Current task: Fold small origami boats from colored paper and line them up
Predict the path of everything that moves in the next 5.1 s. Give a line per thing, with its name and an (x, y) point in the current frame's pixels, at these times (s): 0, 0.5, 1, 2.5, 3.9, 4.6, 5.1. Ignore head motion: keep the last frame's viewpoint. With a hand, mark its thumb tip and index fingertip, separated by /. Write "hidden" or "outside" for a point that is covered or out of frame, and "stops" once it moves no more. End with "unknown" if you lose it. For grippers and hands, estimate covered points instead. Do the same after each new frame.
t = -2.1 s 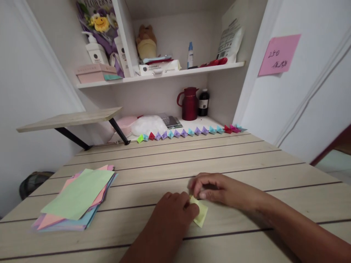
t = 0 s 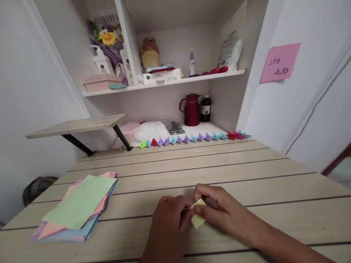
yellow folded origami paper: (198, 213) (196, 209) (196, 202) (197, 212) (180, 202) (194, 214) (191, 221)
left hand: (187, 212)/(192, 214) (187, 208)/(190, 211) (191, 204)/(191, 213) (183, 205)/(191, 203) (176, 190)/(174, 199) (194, 207)/(189, 194) (189, 199)/(185, 209)
right hand: (194, 208)/(203, 213) (196, 201)/(185, 191) (193, 203)/(200, 205) (196, 210)/(201, 214) (198, 188)/(200, 178) (190, 211)/(195, 224) (190, 208)/(201, 223)

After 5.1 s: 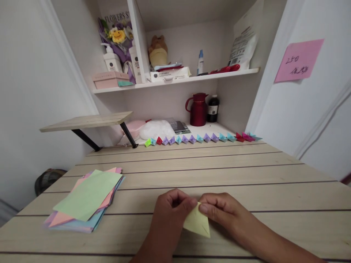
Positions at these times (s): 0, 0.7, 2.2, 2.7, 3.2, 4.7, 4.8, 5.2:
yellow folded origami paper: (197, 221) (200, 244) outside outside outside hidden hidden outside
left hand: (196, 199)/(191, 209) (204, 224)/(201, 229) outside outside outside unknown
right hand: (198, 208)/(209, 224) (206, 200)/(202, 196) outside outside/(218, 262) (229, 261)/(213, 246) unknown

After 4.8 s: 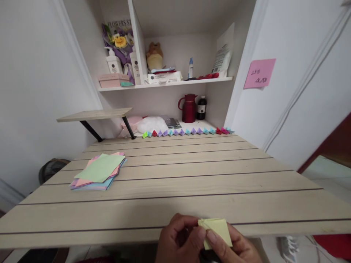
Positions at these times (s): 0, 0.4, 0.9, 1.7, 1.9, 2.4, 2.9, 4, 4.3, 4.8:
yellow folded origami paper: (216, 232) (202, 223) (189, 215) (193, 218) (194, 218) (195, 220) (192, 217) (189, 219) (191, 219) (192, 229)

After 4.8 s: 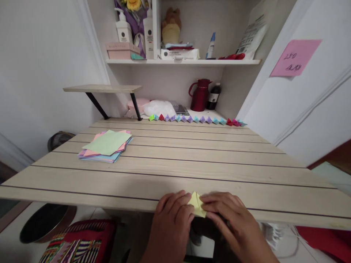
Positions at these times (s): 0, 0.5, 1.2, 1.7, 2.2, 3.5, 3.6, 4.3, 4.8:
yellow folded origami paper: (196, 205) (196, 199) (193, 198) (199, 197) (192, 196) (187, 133) (186, 133) (186, 138) (194, 140)
left hand: (188, 213)/(198, 213) (188, 200)/(192, 206) (183, 198)/(186, 194) (180, 214)/(198, 198) (171, 218)/(188, 198) (183, 132)/(185, 136) (182, 132)/(186, 137) (185, 136)/(183, 143) (190, 139)/(193, 142)
right hand: (209, 214)/(202, 208) (209, 209)/(199, 198) (199, 195)/(203, 199) (213, 203)/(205, 190) (205, 221)/(193, 200) (187, 132)/(184, 136) (186, 132)/(184, 138) (189, 133)/(191, 143) (198, 129)/(191, 129)

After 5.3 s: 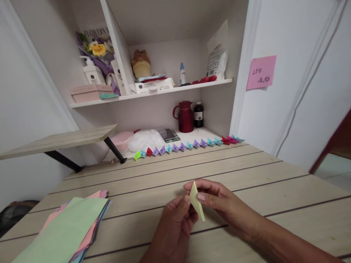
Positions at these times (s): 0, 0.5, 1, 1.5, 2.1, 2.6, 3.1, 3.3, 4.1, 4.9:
yellow folded origami paper: (196, 200) (195, 199) (195, 201) (197, 200) (198, 204) (197, 209) (189, 204) (190, 205) (186, 206) (196, 183)
left hand: (191, 196)/(196, 198) (189, 194)/(194, 194) (189, 195)/(195, 196) (192, 193)/(200, 196) (187, 192)/(196, 195) (191, 196)/(196, 200) (184, 193)/(187, 195) (186, 194)/(188, 196) (184, 194)/(191, 208) (190, 196)/(190, 180)
right hand: (197, 195)/(187, 190) (197, 195)/(185, 186) (198, 198)/(185, 188) (197, 201)/(189, 184) (202, 199)/(197, 205) (198, 203)/(197, 213) (195, 194)/(195, 209) (190, 211)/(200, 212) (191, 198)/(191, 225) (200, 189)/(208, 201)

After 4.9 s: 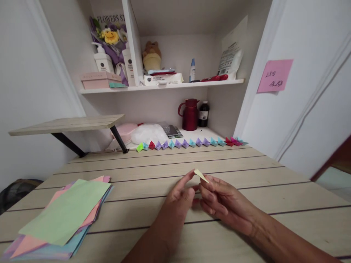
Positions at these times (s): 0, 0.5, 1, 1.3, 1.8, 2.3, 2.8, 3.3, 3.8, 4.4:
yellow folded origami paper: (200, 175) (196, 189) (196, 188) (195, 192) (195, 192) (191, 187) (190, 190) (191, 191) (193, 192) (196, 196)
left hand: (193, 186)/(193, 173) (194, 187)/(192, 180) (189, 188)/(189, 188) (188, 191)/(189, 192) (193, 190)/(187, 187) (191, 189)/(190, 199) (186, 190)/(188, 188) (187, 192)/(189, 196) (189, 195)/(191, 203) (193, 197)/(192, 205)
right hand: (203, 181)/(211, 192) (198, 190)/(207, 204) (205, 172)/(198, 178) (194, 191)/(197, 193) (194, 187)/(198, 197) (195, 190)/(192, 183) (196, 191)/(197, 196) (198, 191)/(193, 187) (202, 191)/(197, 191) (202, 194)/(197, 193)

